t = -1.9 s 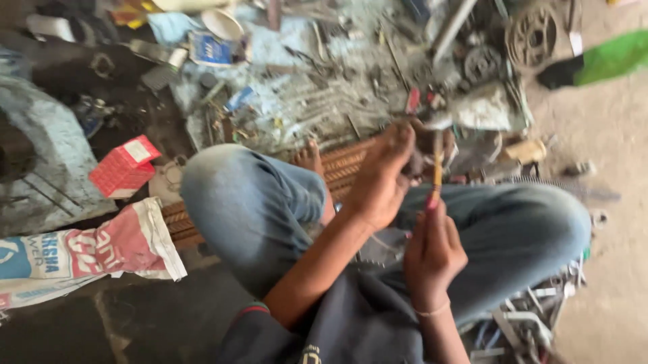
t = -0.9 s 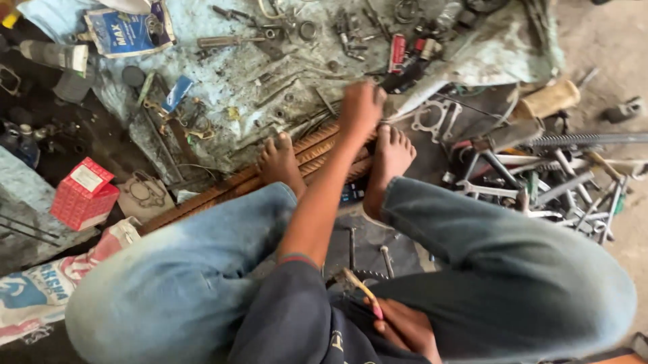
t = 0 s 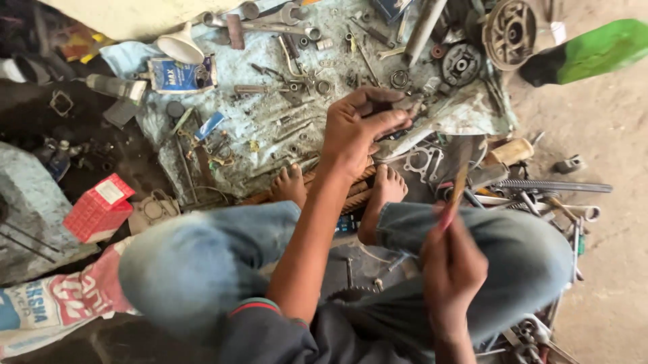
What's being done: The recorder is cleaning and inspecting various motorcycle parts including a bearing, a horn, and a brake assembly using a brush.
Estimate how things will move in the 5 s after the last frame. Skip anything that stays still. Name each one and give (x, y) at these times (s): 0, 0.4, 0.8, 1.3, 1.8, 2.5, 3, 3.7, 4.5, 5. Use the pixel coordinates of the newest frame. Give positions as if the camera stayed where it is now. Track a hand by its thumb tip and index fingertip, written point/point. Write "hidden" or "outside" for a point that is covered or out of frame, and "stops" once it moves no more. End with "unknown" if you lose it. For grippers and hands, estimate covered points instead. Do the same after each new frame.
yellow and pink toothbrush: (457, 192) (466, 199) (457, 216) (449, 240) (486, 231) (401, 256) (379, 242) (375, 243) (490, 178) (453, 211)
small slim metal part: (407, 104) (433, 172) (435, 191) (423, 193) (434, 209) (400, 138) hidden hidden hidden hidden
short grey metal sleeve: hidden hidden hidden hidden hidden hidden hidden (355, 85) (420, 100) (419, 194)
left hand: (396, 111)/(395, 99) (432, 178)/(433, 167) (435, 209)/(440, 204) (415, 206)/(415, 188) (415, 221)/(427, 206) (418, 140)/(413, 132) (375, 102)/(368, 94) (354, 94)/(356, 86) (406, 112)/(407, 79) (422, 197)/(424, 176)
right hand: (432, 233)/(434, 212) (446, 239)/(466, 222) (440, 258)/(460, 243) (435, 274)/(451, 258) (443, 271)/(459, 251) (397, 299)/(398, 271) (384, 281)/(385, 264) (379, 278)/(380, 265) (454, 221)/(467, 200) (430, 248)/(453, 230)

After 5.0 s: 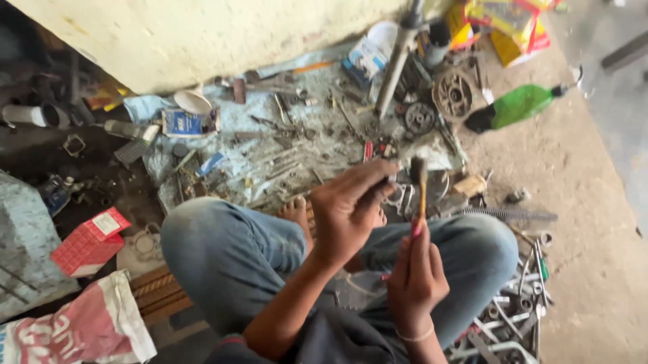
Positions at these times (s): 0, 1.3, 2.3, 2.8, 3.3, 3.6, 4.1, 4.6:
yellow and pink toothbrush: (421, 200) (391, 242) (380, 271) (370, 270) (347, 313) (374, 325) (387, 326) (378, 346)
small steel socket: hidden hidden hidden (397, 139) (391, 130) (465, 183) hidden hidden
left hand: (394, 182)/(392, 164) (400, 195)/(393, 179) (395, 139)/(391, 133) (385, 138)/(390, 135) (396, 126)/(396, 124) (469, 185)/(472, 180) (369, 118)/(380, 110) (368, 129)/(380, 118)
right hand: (408, 232)/(423, 213) (398, 275)/(390, 261) (393, 294)/(389, 288) (388, 294)/(384, 291) (367, 338)/(361, 337) (381, 352)/(374, 345) (386, 353)/(381, 356) outside

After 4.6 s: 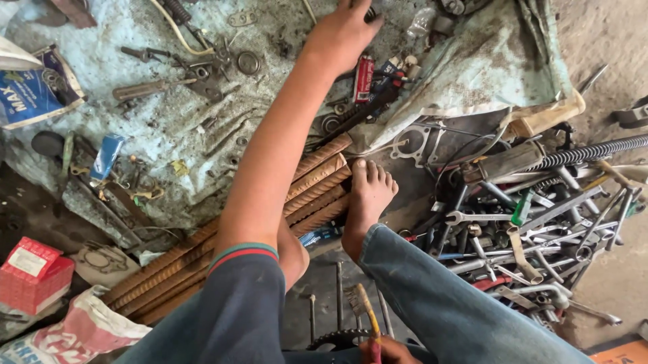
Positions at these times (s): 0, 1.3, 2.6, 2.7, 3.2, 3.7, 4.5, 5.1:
yellow and pink toothbrush: (371, 318) (353, 305) (362, 302) (361, 303) (351, 296) (349, 298) (337, 314) (327, 316)
dark open ball bearing: (369, 14) (359, 33) hidden hidden hidden hidden hidden hidden
small shiny metal bit: hidden hidden hidden hidden (300, 56) (313, 61) hidden hidden
left hand: (353, 37)/(375, 7) (372, 30)/(373, 35) (294, 62)/(323, 47) (291, 64)/(324, 50) (307, 71)/(315, 60) (314, 61)/(318, 49) (547, 216)/(575, 214) (345, 36)/(352, 30)
right hand: (374, 352)/(368, 347) (360, 350)/(355, 332) (366, 352)/(360, 334) (366, 352)/(361, 333) (359, 346)/(357, 327) (355, 342)/(354, 327) (345, 361)/(344, 342) (339, 360)/(339, 344)

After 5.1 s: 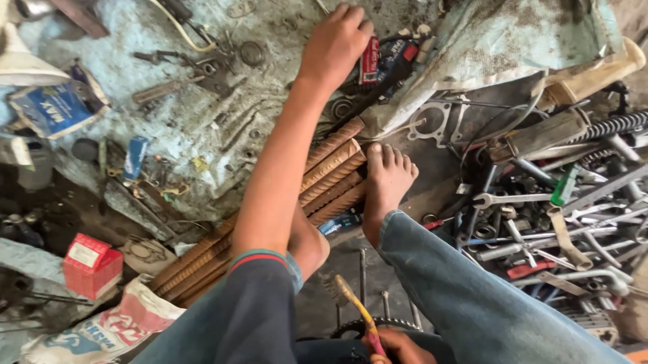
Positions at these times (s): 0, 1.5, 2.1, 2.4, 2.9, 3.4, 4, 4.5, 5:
yellow and pink toothbrush: (359, 310) (297, 318) (369, 299) (366, 304) (359, 305) (340, 315) (357, 310) (339, 308) (349, 287)
small red packet: (370, 61) (370, 61) (370, 61) (370, 61) (386, 25) (355, 3) stops
shiny silver bearing: (342, 107) (342, 107) (342, 107) (342, 107) (342, 107) (342, 107) (342, 107) (353, 92) (364, 105)
left hand: (358, 33)/(364, 26) (605, 203)/(631, 183) (363, 61)/(379, 35) (362, 60)/(378, 56) (362, 59)/(365, 50) (448, 110)/(453, 101) (346, 86)/(347, 69) (356, 98)/(351, 88) (364, 105)/(358, 98)
right hand: (372, 355)/(372, 339) (345, 356)/(344, 345) (385, 345)/(381, 327) (380, 349)/(378, 330) (374, 346)/(378, 327) (358, 350)/(363, 332) (372, 344)/(375, 329) (363, 349)/(363, 330) (360, 353)/(354, 332)

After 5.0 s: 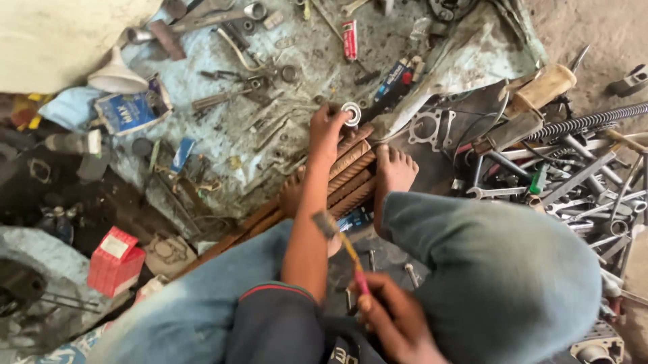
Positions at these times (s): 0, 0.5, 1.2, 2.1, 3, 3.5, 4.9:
yellow and pink toothbrush: (347, 250) (388, 232) outside outside (348, 344) (371, 325) (624, 340)
shiny silver bearing: (350, 113) (241, 302) outside outside outside outside hidden
small black part: (368, 77) hidden hidden hidden hidden hidden (348, 75)
left hand: (351, 118)/(346, 114) (273, 240)/(282, 170) outside outside outside/(234, 350) (267, 342)/(264, 300) (352, 89)/(353, 83)
right hand: (360, 304)/(353, 291) (367, 304)/(361, 280) outside outside outside outside outside/(589, 345)

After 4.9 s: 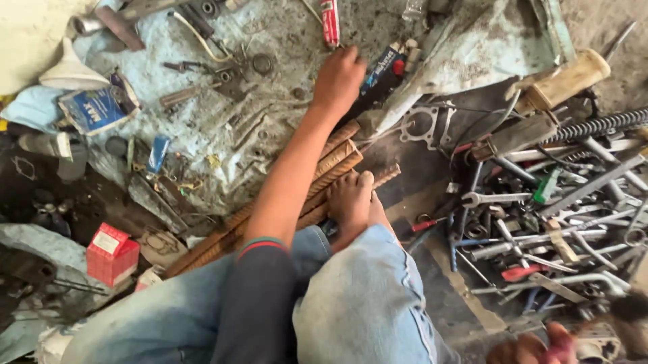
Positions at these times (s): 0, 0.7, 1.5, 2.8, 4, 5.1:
yellow and pink toothbrush: (587, 329) outside outside (380, 302) outside (379, 357)
small black part: (354, 56) (313, 231) (267, 326) hidden hidden hidden
metal lever part with spring: hidden hidden hidden hidden (315, 336) (340, 181)
left hand: (357, 70)/(358, 64) (327, 226)/(339, 219) (274, 346)/(294, 323) unknown
right hand: (562, 354)/(555, 330) outside outside (397, 363)/(389, 335) outside outside

